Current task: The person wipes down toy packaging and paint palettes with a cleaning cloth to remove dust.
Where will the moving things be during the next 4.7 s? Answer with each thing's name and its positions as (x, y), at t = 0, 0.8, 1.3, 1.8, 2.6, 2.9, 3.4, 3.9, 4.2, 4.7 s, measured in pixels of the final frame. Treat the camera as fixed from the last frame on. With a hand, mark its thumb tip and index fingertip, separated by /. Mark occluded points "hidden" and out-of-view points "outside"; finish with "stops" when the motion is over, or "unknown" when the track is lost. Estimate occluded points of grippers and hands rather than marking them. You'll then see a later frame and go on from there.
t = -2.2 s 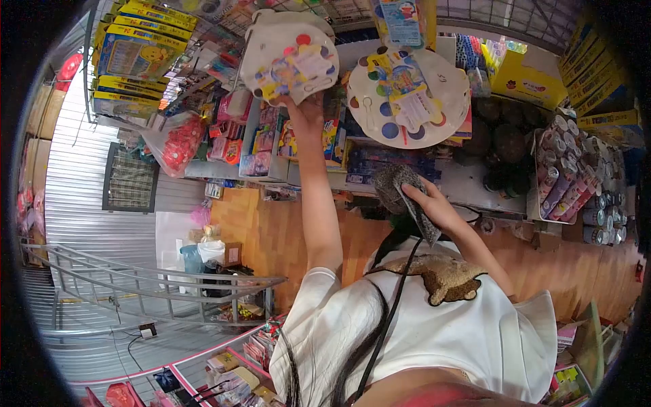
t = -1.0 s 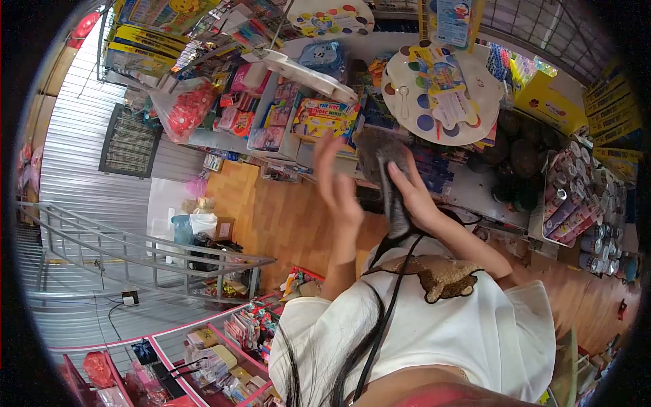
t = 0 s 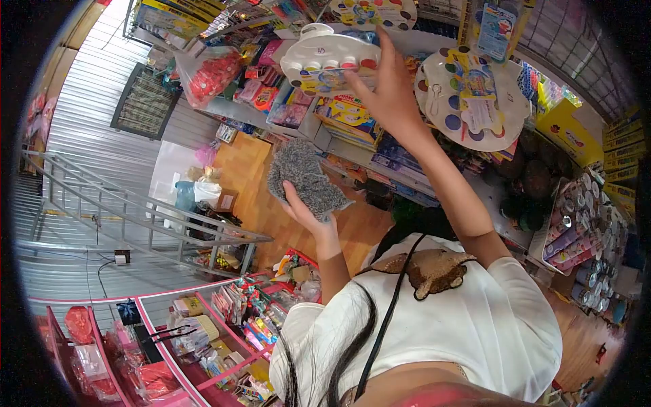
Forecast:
grey cleaning cloth: (305, 179) (327, 71) (331, 76) (344, 79) (332, 86) (297, 55) (329, 78) (329, 101) (309, 60) (322, 62)
small white paint palette: (331, 63) (330, 64) (318, 68) (327, 65) (318, 75) (327, 83) (318, 77) (335, 72) (339, 64) (345, 62)
left hand: (283, 184)/(280, 170) (307, 47)/(298, 38) (336, 68)/(315, 50) (338, 77)/(316, 59) (344, 90)/(327, 73) (284, 45)/(285, 43) (349, 83)/(317, 63) (347, 107)/(343, 93) (306, 55)/(308, 57) (342, 67)/(327, 61)
right hand: (350, 74)/(381, 32) (350, 80)/(339, 68) (355, 76)/(338, 66) (361, 76)/(340, 63) (366, 71)/(342, 67) (365, 76)/(344, 68) (371, 70)/(347, 67) (365, 77)/(344, 64) (364, 80)/(348, 68) (360, 79)/(343, 63)

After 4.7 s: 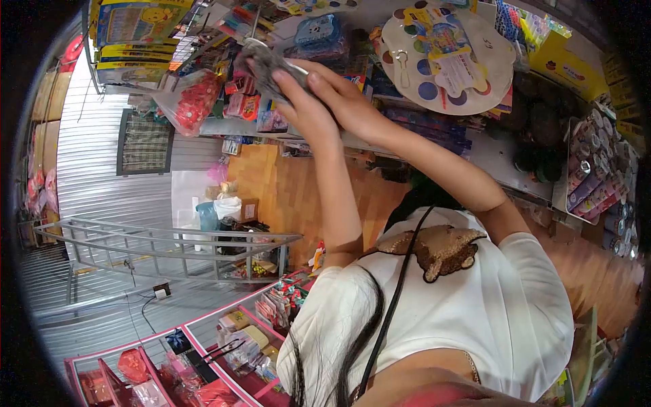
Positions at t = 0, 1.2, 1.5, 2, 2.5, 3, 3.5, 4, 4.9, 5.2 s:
grey cleaning cloth: (269, 71) (300, 147) (373, 118) (415, 122) (355, 117) (277, 48) (269, 52) (280, 46) (301, 77) (298, 95)
small white paint palette: (285, 67) (286, 72) (286, 72) (283, 59) (287, 72) (286, 84) (284, 86) (292, 85) (284, 84) (284, 78)
left hand: (286, 72)/(277, 66) (271, 191)/(292, 136) (302, 147)/(309, 104) (331, 52)/(267, 63) (288, 96)/(281, 83) (273, 103)/(276, 89) (263, 101)/(267, 86) (267, 99)/(272, 85) (247, 108)/(261, 84) (246, 107)/(258, 83)
right hand: (310, 76)/(292, 64) (342, 177)/(321, 121) (388, 145)/(387, 100) (432, 144)/(435, 98) (386, 126)/(362, 95) (287, 52)/(278, 40) (283, 56)/(264, 41) (293, 48)/(271, 37) (326, 87)/(306, 84) (323, 108)/(304, 104)

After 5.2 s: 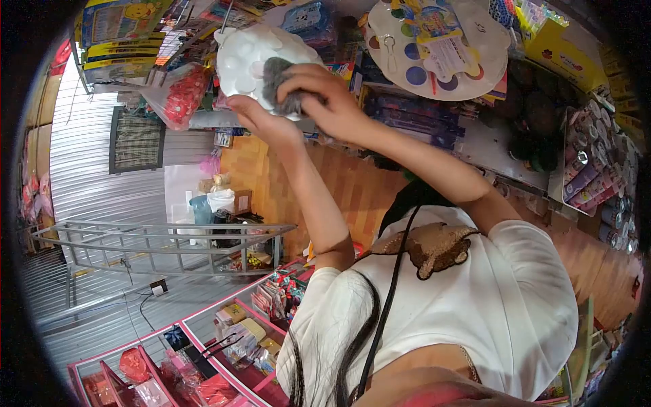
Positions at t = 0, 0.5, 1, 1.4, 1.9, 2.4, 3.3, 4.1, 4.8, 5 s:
grey cleaning cloth: (280, 83) (276, 80) (283, 71) (285, 58) (270, 38) (247, 43) (355, 122) (382, 118) (339, 147) (313, 165)
small white paint palette: (264, 67) (265, 66) (268, 70) (266, 71) (271, 74) (269, 76) (205, 95) (324, 78) (313, 86) (313, 86)
left hand: (226, 98)/(240, 73) (232, 97)/(247, 77) (231, 99)/(242, 73) (232, 98)/(247, 75) (236, 97)/(266, 88) (245, 84)/(247, 71) (217, 89)/(206, 89) (357, 83)/(341, 67) (322, 137)/(310, 127) (297, 161)/(287, 151)
right hand: (307, 96)/(286, 93) (300, 94)/(273, 87) (308, 82)/(281, 72) (304, 79)/(279, 60) (283, 47)/(266, 34) (266, 58)/(242, 38) (356, 114)/(346, 109) (393, 116)/(384, 107) (335, 113)/(330, 100) (305, 83)/(310, 52)

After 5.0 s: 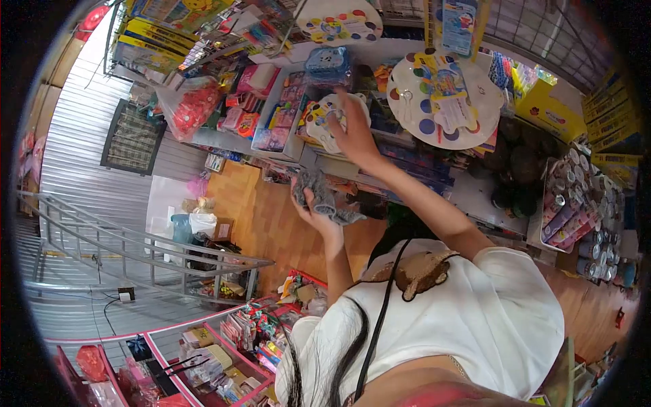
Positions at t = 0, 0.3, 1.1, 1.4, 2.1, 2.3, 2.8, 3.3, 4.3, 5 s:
grey cleaning cloth: (319, 195) (306, 223) (317, 214) (291, 198) (295, 102) (307, 116) (287, 106) (296, 100) (306, 119) (310, 120)
small white paint palette: (339, 21) (339, 21) (308, 62) (297, 108) (309, 104) (302, 97) (299, 106) (300, 101) (309, 84) (295, 103)
left hand: (306, 188)/(297, 179) (293, 215)/(285, 206) (305, 203)/(299, 193) (280, 192)/(263, 181) (268, 75)/(276, 71) (308, 109)/(304, 97) (266, 89)/(278, 87) (265, 77)/(277, 73) (327, 106)/(290, 97) (329, 114)/(292, 104)
right hand: (329, 118)/(337, 92) (346, 37)/(377, 21) (322, 82)/(334, 80) (332, 114)/(331, 93) (328, 123)/(325, 94) (335, 117)/(327, 92) (330, 120)/(322, 102) (332, 111)/(320, 94) (363, 109)/(355, 93) (342, 111)/(325, 99)

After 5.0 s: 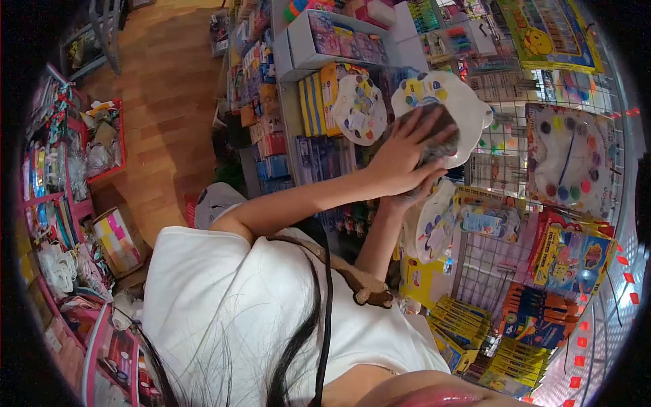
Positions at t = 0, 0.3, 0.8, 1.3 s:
grey cleaning cloth: (431, 137) (446, 87) (442, 129) (435, 95)
left hand: (441, 160)/(452, 125) (463, 105)/(458, 72) (457, 155)/(469, 125) (459, 83)/(436, 78)

